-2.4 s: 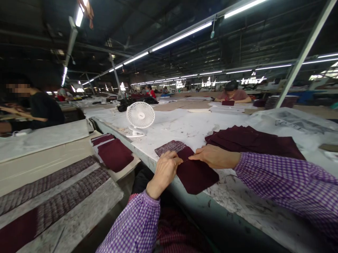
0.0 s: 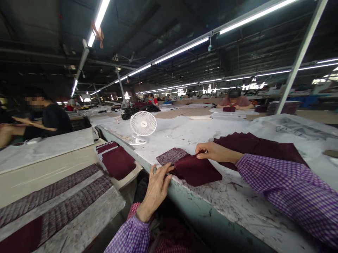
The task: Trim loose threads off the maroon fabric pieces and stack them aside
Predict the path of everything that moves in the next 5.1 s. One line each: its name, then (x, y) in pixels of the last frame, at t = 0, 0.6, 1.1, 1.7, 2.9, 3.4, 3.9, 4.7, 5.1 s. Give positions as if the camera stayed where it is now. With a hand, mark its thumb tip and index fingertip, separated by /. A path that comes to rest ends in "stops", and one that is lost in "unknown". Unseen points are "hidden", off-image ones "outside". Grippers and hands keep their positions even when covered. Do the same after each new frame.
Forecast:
maroon fabric piece: (198, 170) (200, 168) (237, 147) (234, 144) (232, 137) (244, 143) stops
left hand: (170, 176)/(172, 164) (171, 173)/(175, 171) (172, 169)/(175, 170) (170, 169)/(175, 169) (171, 169)/(174, 169) (170, 169)/(173, 169) (170, 170)/(172, 169) (170, 170)/(171, 164) (165, 166)/(167, 164)
right hand: (198, 157)/(199, 157) (201, 147)/(199, 146) (240, 144)/(236, 144) (235, 146)/(235, 141) (235, 137)/(239, 122) (233, 139)/(231, 129) (187, 186)/(190, 187) (187, 164)/(192, 169) (186, 164)/(195, 170)

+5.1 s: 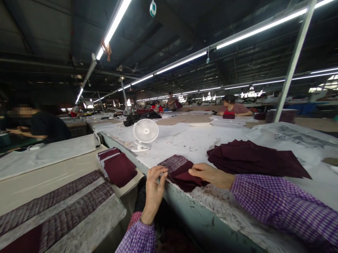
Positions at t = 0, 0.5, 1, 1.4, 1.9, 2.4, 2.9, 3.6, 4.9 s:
maroon fabric piece: (187, 177) (194, 176) (212, 136) (191, 202) (191, 189) (194, 188) stops
left hand: (167, 172)/(168, 170) (189, 183)/(189, 184) (191, 177)/(190, 171) (181, 181)/(177, 166) (169, 174)/(169, 166) (187, 168)/(189, 167) (188, 171)/(193, 168) (188, 170)/(194, 171) (180, 175)/(184, 177)
right hand: (187, 171)/(196, 176) (190, 165)/(197, 170) (218, 130)/(220, 136) (187, 183)/(184, 181) (195, 176)/(186, 163) (199, 178)/(190, 164) (200, 172)/(195, 171) (201, 172)/(198, 172) (201, 172)/(191, 173)

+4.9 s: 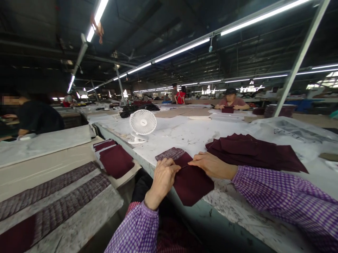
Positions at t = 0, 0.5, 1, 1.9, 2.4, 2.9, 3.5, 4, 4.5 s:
maroon fabric piece: (193, 184) (189, 186) (188, 186) (186, 188) (185, 188) (180, 189) (179, 192) (177, 195) (175, 191)
left hand: (179, 168)/(182, 170) (174, 170)/(176, 168) (173, 170)/(175, 172) (164, 168)/(164, 174) (166, 174)/(169, 175) (165, 174)/(169, 175) (165, 173)/(168, 174) (159, 171)/(163, 171) (160, 172)/(163, 171)
right hand: (199, 165)/(189, 167) (200, 167)/(183, 167) (198, 165)/(182, 167) (194, 167)/(175, 169) (193, 166)/(174, 170) (195, 164)/(185, 168) (177, 169)/(168, 171) (179, 173)/(166, 175) (178, 170)/(165, 168)

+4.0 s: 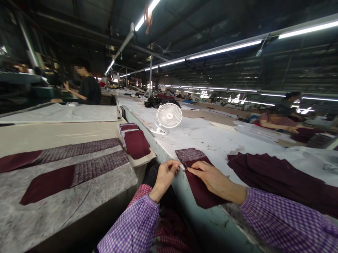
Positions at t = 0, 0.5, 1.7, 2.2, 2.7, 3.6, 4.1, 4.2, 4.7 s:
maroon fabric piece: (206, 192) (208, 188) hidden hidden (321, 169) stops
maroon fabric piece: (198, 163) (198, 163) (198, 163) (198, 163) (198, 163) (202, 172) (196, 168) (187, 160) (159, 134)
left hand: (179, 165)/(182, 166) (179, 166)/(182, 166) (195, 161)/(202, 164) (216, 185)/(208, 175) (209, 177)/(211, 181) (217, 175)/(207, 164) (193, 152)/(193, 159) (183, 145)/(182, 150) (168, 132)/(169, 135)

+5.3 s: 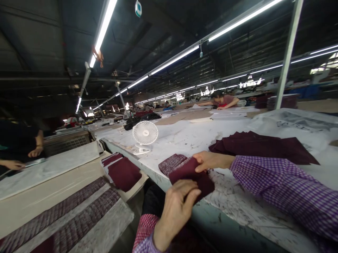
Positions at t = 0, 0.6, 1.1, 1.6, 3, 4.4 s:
maroon fabric piece: (193, 177) (198, 185) (197, 185) (198, 185) (197, 183) (196, 181)
left hand: (194, 187)/(200, 184) (191, 167)/(195, 164) (191, 165)/(197, 167) (193, 166)/(197, 167) (181, 167)/(185, 170) (174, 173)/(177, 171)
right hand: (196, 173)/(193, 168) (202, 166)/(198, 162) (203, 166)/(199, 168) (201, 165)/(195, 165) (201, 166)/(192, 168) (189, 165)/(181, 166)

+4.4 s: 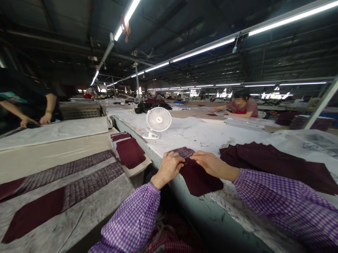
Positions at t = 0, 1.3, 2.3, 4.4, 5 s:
maroon fabric piece: (201, 179) (198, 182) (198, 182) (274, 155) (274, 155)
maroon fabric piece: hidden hidden hidden (205, 169) (195, 173)
left hand: (183, 165)/(186, 165) (179, 164)/(181, 166) (174, 163)/(178, 163) (207, 183)/(206, 181) (184, 156)/(185, 161)
right hand: (200, 162)/(191, 161) (195, 167)/(184, 166) (195, 168)/(179, 166) (257, 138)/(258, 136) (199, 171)/(193, 164)

